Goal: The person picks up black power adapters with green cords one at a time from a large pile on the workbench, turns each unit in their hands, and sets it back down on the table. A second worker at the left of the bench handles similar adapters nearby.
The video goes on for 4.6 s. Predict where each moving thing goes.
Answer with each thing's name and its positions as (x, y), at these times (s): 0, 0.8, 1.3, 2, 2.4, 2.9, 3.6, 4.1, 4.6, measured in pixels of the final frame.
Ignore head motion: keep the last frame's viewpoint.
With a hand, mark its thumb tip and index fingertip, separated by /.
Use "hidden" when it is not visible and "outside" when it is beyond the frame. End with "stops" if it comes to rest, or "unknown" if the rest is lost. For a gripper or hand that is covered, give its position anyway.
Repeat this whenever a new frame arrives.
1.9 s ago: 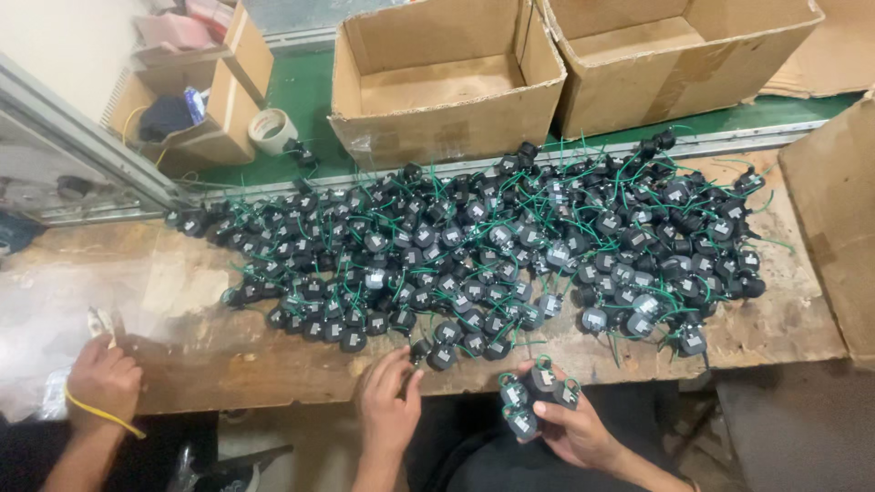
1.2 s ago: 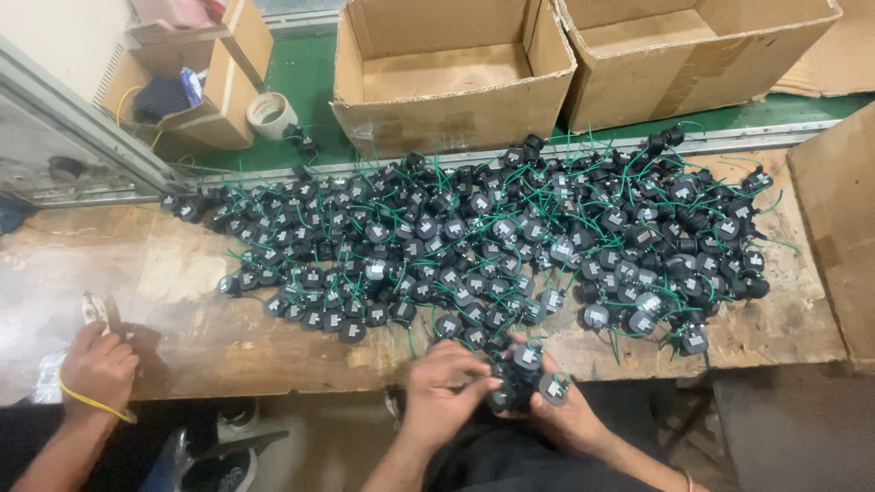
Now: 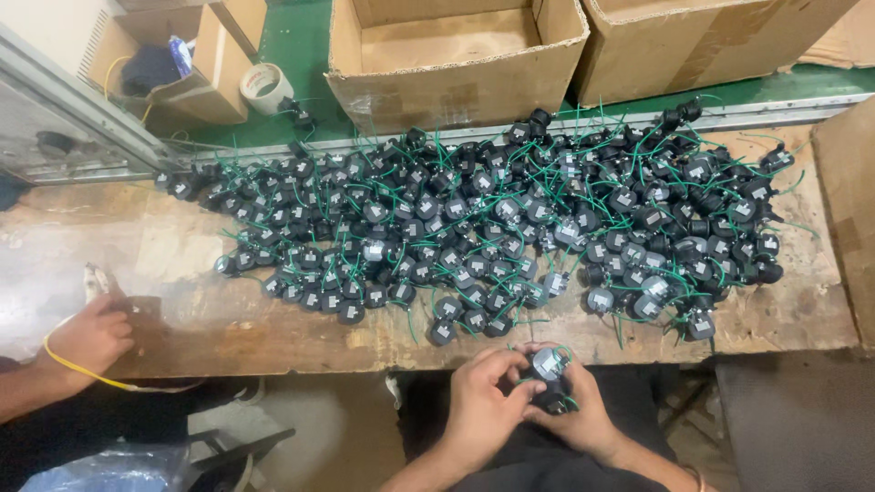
black adapter with green cord: (442, 332) (433, 333) (477, 387) (516, 387) (535, 383) hidden hidden hidden hidden
black adapter with green cord: (447, 309) (447, 309) (447, 309) (447, 309) (481, 346) (525, 394) (536, 396) (539, 370) hidden
black adapter with green cord: (473, 321) (473, 321) (473, 321) (473, 321) (473, 321) (473, 321) (472, 323) (503, 357) (546, 381)
left hand: (536, 387)/(521, 370) (437, 322)/(423, 298) (483, 371)/(473, 361) (524, 377)/(499, 364) (462, 339)/(475, 322) (514, 368)/(515, 361) (493, 342)/(474, 334) (509, 359)/(492, 347) (540, 387)/(536, 375)

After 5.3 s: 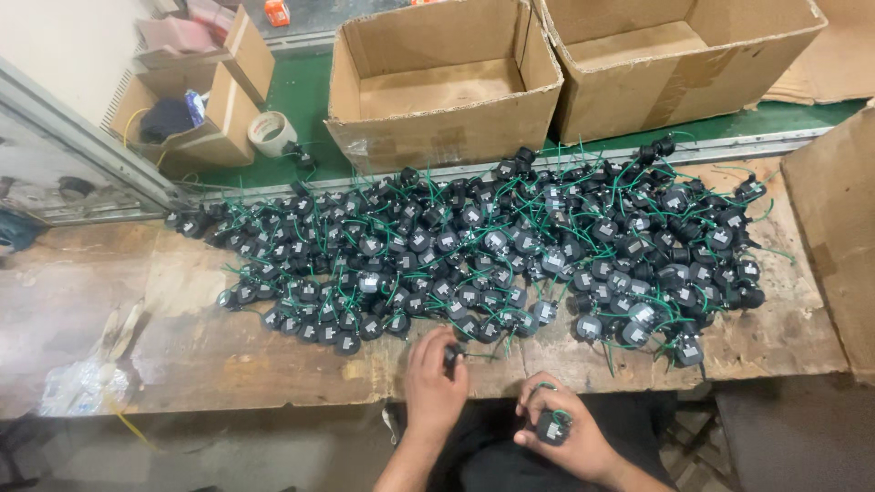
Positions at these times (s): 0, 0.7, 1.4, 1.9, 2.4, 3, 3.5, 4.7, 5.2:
black adapter with green cord: (552, 426) (560, 399) (559, 417) (555, 432) hidden hidden hidden hidden hidden
black adapter with green cord: (451, 355) (482, 368) (529, 409) (516, 408) (544, 394) (533, 397) hidden hidden hidden
black adapter with green cord: hidden hidden hidden hidden hidden (463, 368) (530, 416) (524, 436) hidden
left hand: (455, 359)/(447, 342) (484, 369)/(479, 360) (514, 406)/(515, 398) (509, 393)/(492, 396) (463, 350)/(474, 329) (454, 345)/(453, 334) (512, 407)/(513, 404) (510, 407)/(483, 400) (456, 355)/(439, 323)
right hand: (515, 441)/(539, 425) (533, 408)/(525, 359) (527, 422)/(518, 399) (521, 427)/(522, 391) (571, 412)/(556, 378) (549, 413)/(536, 359) (545, 414)/(533, 381) (541, 437)/(534, 405) unknown

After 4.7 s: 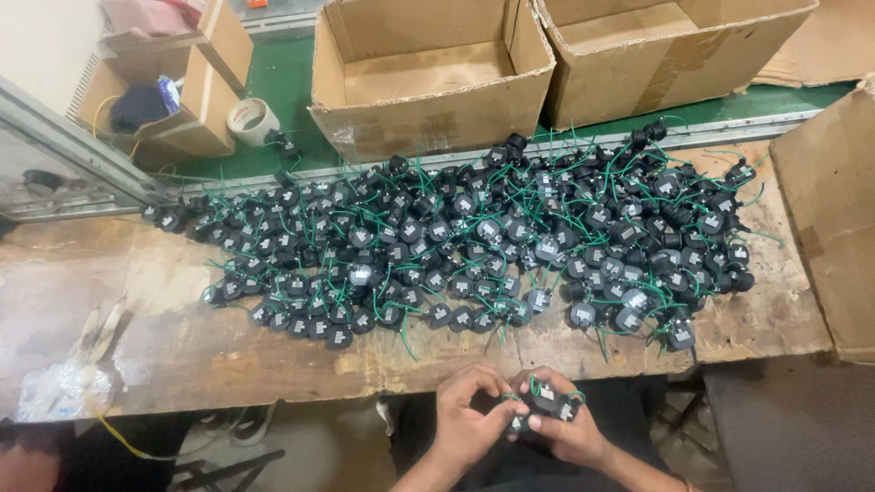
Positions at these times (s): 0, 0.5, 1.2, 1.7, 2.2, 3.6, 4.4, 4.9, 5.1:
black adapter with green cord: (437, 314) (437, 314) (485, 362) (521, 397) (519, 402) hidden hidden hidden hidden
black adapter with green cord: (461, 317) (461, 317) (461, 317) (461, 317) (461, 317) (520, 393) (537, 387) hidden hidden
black adapter with green cord: (483, 320) (483, 320) (483, 320) (483, 320) (483, 320) (483, 320) (436, 347) (531, 393) (511, 408)
left hand: (504, 395)/(478, 389) (449, 344)/(431, 313) (503, 385)/(501, 377) (520, 407)/(511, 397) (517, 388)/(487, 383) (516, 388)/(502, 377) (475, 350)/(466, 330) (514, 399)/(518, 387) (505, 385)/(489, 380)

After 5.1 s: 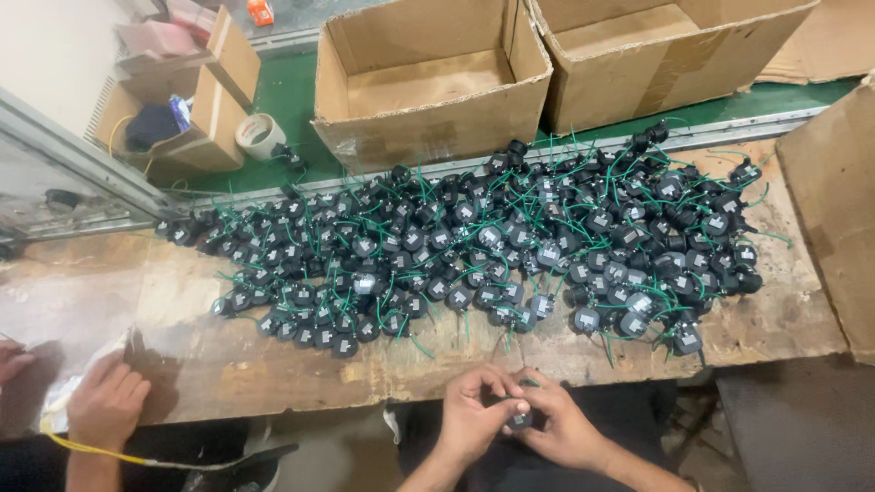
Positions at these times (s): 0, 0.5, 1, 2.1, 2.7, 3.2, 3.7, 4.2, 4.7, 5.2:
black adapter with green cord: (518, 414) (549, 413) (554, 403) (577, 398) (574, 391) (581, 396) (579, 405) hidden hidden hidden
black adapter with green cord: (459, 297) (457, 299) (527, 395) (548, 386) (554, 367) (565, 370) (566, 380) hidden hidden hidden
black adapter with green cord: (437, 290) (437, 290) (437, 290) (445, 291) (531, 388) (537, 388) (545, 387) (572, 363) hidden hidden
black adapter with green cord: hidden hidden hidden hidden (453, 307) (453, 307) (453, 307) (494, 330) (543, 359) (529, 364)
left hand: (512, 391)/(496, 386) (460, 324)/(468, 311) (515, 377)/(514, 367) (443, 304)/(446, 290) (511, 370)/(517, 364) (516, 367)/(505, 358) (520, 365)/(511, 358) (481, 322)/(469, 301) (519, 358)/(517, 345) (515, 372)/(517, 369)
right hand: (507, 432)/(506, 408) (513, 427)/(536, 410) (521, 413)/(517, 386) (548, 405)/(536, 375) (541, 397)/(538, 359) (543, 402)/(552, 362) (532, 406)/(549, 373) (595, 371)/(586, 337) (561, 383)/(559, 344) (544, 398)/(545, 351)

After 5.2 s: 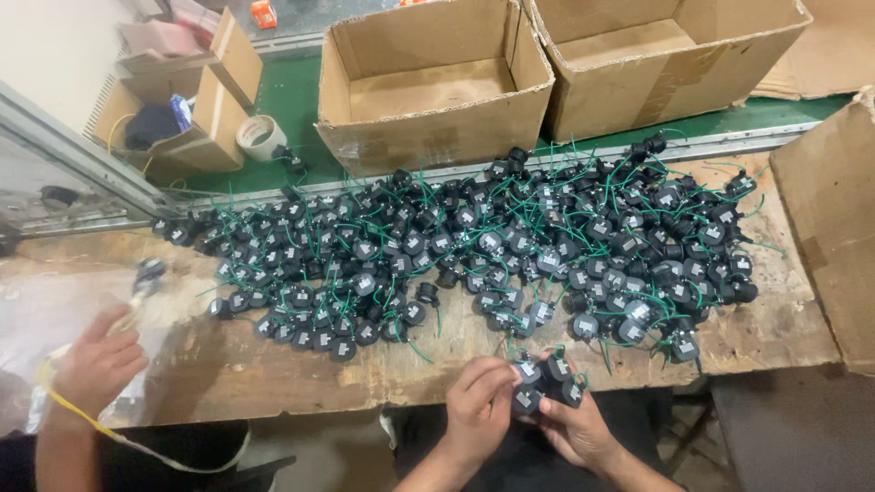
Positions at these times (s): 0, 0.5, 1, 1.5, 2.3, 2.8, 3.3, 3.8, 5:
black adapter with green cord: (522, 325) (522, 325) (522, 325) (511, 336) (543, 394) (547, 403) hidden hidden hidden
black adapter with green cord: (500, 318) (500, 318) (500, 318) (500, 318) (500, 318) (488, 333) (526, 404) (526, 403) (546, 377)
black adapter with green cord: hidden hidden hidden hidden (490, 301) (490, 301) (490, 301) (490, 301) (502, 371)
left hand: (513, 379)/(514, 376) (507, 382)/(490, 381) (486, 354)/(496, 327) (493, 333)/(499, 323) (534, 402)/(531, 393) (493, 363)/(508, 350) (509, 370)/(518, 358) (518, 366)/(507, 362) (508, 363)/(502, 350)

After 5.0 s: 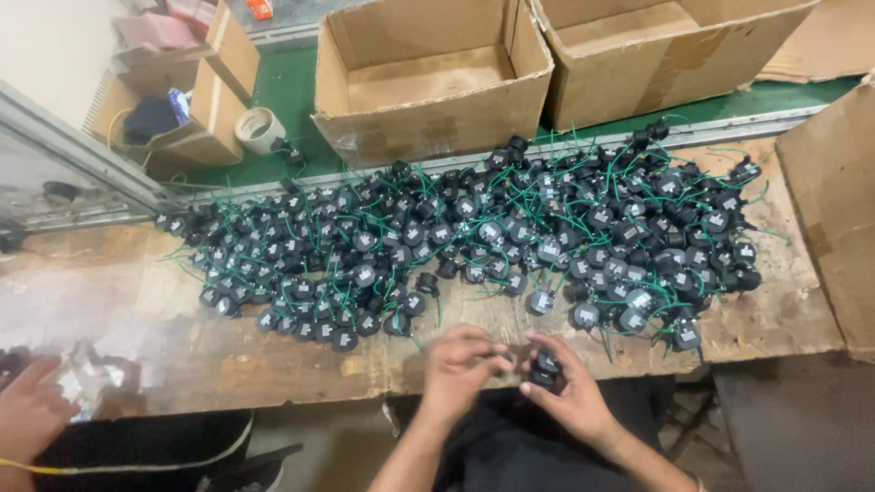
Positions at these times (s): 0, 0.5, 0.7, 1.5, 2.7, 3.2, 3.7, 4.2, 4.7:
black adapter with green cord: (503, 361) (531, 399) (538, 391) (568, 379) (762, 345) hidden hidden hidden hidden
black adapter with green cord: hidden hidden hidden hidden hidden (493, 297) (536, 375) (547, 388) hidden
black adapter with green cord: hidden hidden hidden hidden hidden hidden (495, 294) (495, 294) (532, 385)
left hand: (510, 353)/(504, 339) (529, 379)/(518, 370) (520, 362)/(510, 353) (468, 309)/(474, 301) (484, 309)/(487, 277) (480, 311)/(480, 301) (525, 375)/(526, 367) (483, 303)/(466, 283) (527, 363)/(525, 351)
right hand: (524, 392)/(526, 351) (516, 411)/(518, 390) (516, 405)/(523, 388) (547, 386)/(539, 349) (712, 336)/(739, 312) (846, 296)/outside (525, 399)/(519, 379) (528, 396)/(528, 369) (527, 395)/(523, 366)

